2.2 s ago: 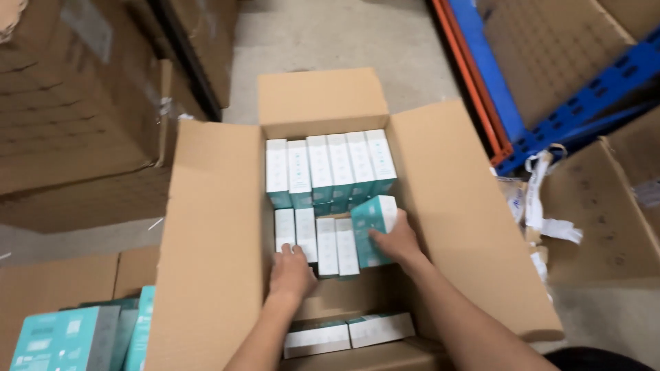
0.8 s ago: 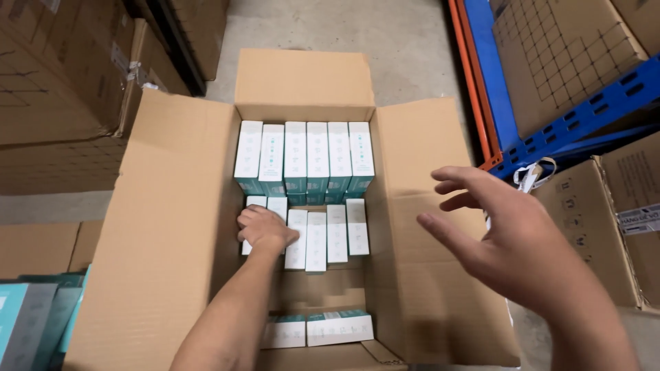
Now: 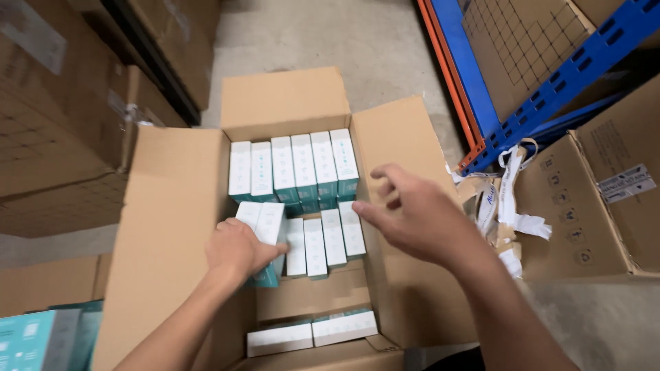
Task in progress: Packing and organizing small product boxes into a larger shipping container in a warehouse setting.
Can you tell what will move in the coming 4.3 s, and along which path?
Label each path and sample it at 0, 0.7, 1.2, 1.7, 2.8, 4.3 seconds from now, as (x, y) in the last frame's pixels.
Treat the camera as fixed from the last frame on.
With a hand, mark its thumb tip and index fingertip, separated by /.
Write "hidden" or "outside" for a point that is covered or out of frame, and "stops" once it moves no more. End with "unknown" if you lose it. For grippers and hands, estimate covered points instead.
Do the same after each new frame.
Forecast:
teal and white coffee box: (246, 227) (207, 214) (250, 229) (215, 300) (167, 233) (208, 222)
teal and white coffee box: (270, 239) (302, 219) (303, 231) (250, 302) (323, 238) (299, 229)
left hand: (290, 246)/(232, 233) (157, 226)/(205, 202) (196, 255)/(221, 202) (209, 348)/(146, 222) (117, 315)/(184, 237) (147, 237)/(192, 228)
right hand: (351, 208)/(368, 179) (327, 202)/(296, 203) (315, 209)/(268, 212) (249, 365)/(258, 208) (359, 216)/(320, 208) (321, 200)/(325, 186)

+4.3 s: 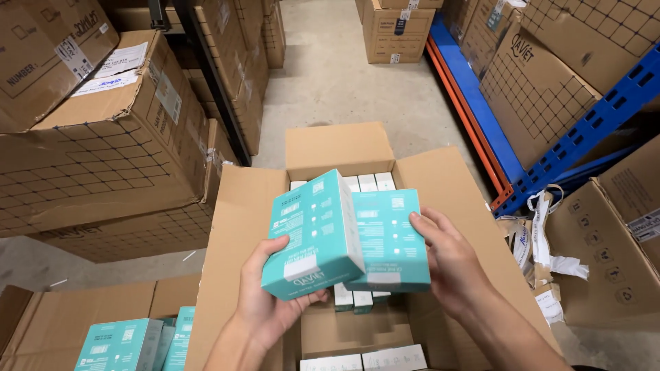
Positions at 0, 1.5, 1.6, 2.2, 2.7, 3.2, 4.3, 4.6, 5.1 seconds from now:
teal and white coffee box: hidden hidden hidden (387, 262) (387, 262) (386, 270) (390, 279) (390, 281) (400, 307)
teal and white coffee box: (311, 235) (304, 280) (320, 256) (279, 280) (274, 263) (272, 247) (312, 251) stops
teal and white coffee box: (390, 240) (363, 260) (370, 245) (309, 271) (293, 266) (292, 253) (327, 267) stops
bunch of three teal and white boxes: (360, 300) (360, 300) (360, 300) (360, 300) (360, 300) (347, 270) (359, 279) (358, 280) (363, 313)
left hand: (288, 237)/(311, 235) (347, 330)/(295, 213) (324, 269)/(279, 215) (250, 254)/(213, 217) (223, 270)/(179, 222) (343, 290)/(330, 247) (365, 269)/(348, 250) (359, 266)/(346, 249) (366, 280)/(343, 266)
right hand: (414, 216)/(407, 208) (398, 229)/(368, 232) (391, 226)/(382, 215) (300, 272)/(340, 242) (287, 271)/(318, 257) (364, 267)/(363, 238) (358, 259)/(368, 257) (361, 259)/(371, 256) (364, 282)/(371, 284)

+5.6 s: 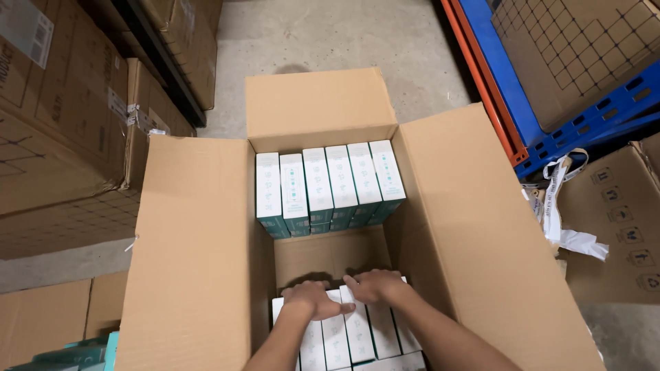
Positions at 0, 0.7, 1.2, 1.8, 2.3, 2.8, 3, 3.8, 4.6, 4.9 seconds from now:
row of teal and white boxes: (340, 181) (338, 180) (337, 194) (341, 192) (341, 190) (338, 193) (344, 215) (363, 345) stops
teal and white coffee box: (294, 188) (297, 194) (296, 201) (299, 193) (300, 201) (298, 204) (300, 224) (307, 347) (309, 365) outside
teal and white coffee box: (388, 173) (383, 173) (392, 187) (397, 191) (391, 186) (391, 191) (402, 218) (437, 356) outside (435, 354)
left hand: (356, 304)/(324, 288) (319, 168)/(289, 156) (321, 186)/(293, 171) (310, 188)/(268, 194) (292, 177)/(263, 184) (297, 178)/(265, 188) (299, 196)/(264, 205) outside/(308, 323) (310, 331)/(312, 328) (315, 344)/(315, 337)
right hand: (343, 275)/(353, 279) (344, 158)/(362, 148) (341, 184)/(359, 162) (355, 188)/(398, 170) (341, 157)/(392, 164) (352, 155)/(397, 156) (358, 180)/(404, 173) (432, 366)/(411, 306) outside/(415, 330) (435, 299)/(416, 299)

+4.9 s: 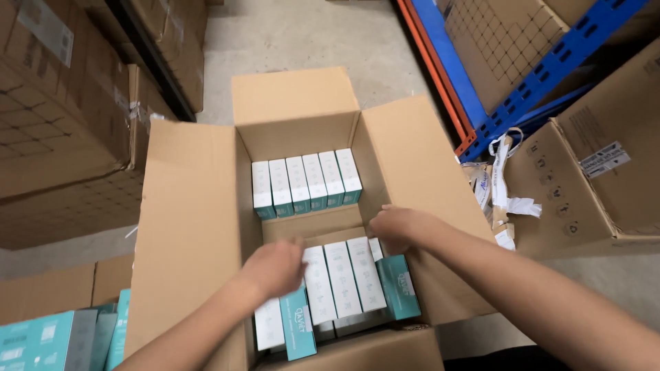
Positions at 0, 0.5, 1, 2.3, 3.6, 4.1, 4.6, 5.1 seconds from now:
teal and white coffee box: (297, 322) (293, 291) (294, 301) (298, 313) (296, 283) (297, 277) (246, 325) (241, 343)
teal and white coffee box: (396, 282) (389, 261) (378, 232) (398, 295) (391, 264) (397, 266) (385, 234) (387, 251)
left hand: (297, 274)/(298, 271) (300, 308)/(294, 250) (290, 267)/(289, 244) (346, 323)/(339, 240) (317, 343)/(295, 261) (303, 305)/(301, 229) (297, 340)/(232, 298) (234, 370)/(217, 336)
right hand: (394, 239)/(381, 244) (395, 308)/(378, 261) (383, 230)/(368, 212) (381, 324)/(343, 240) (381, 283)/(369, 236) (389, 298)/(367, 226) (397, 260)/(365, 209) (418, 264)/(391, 242)

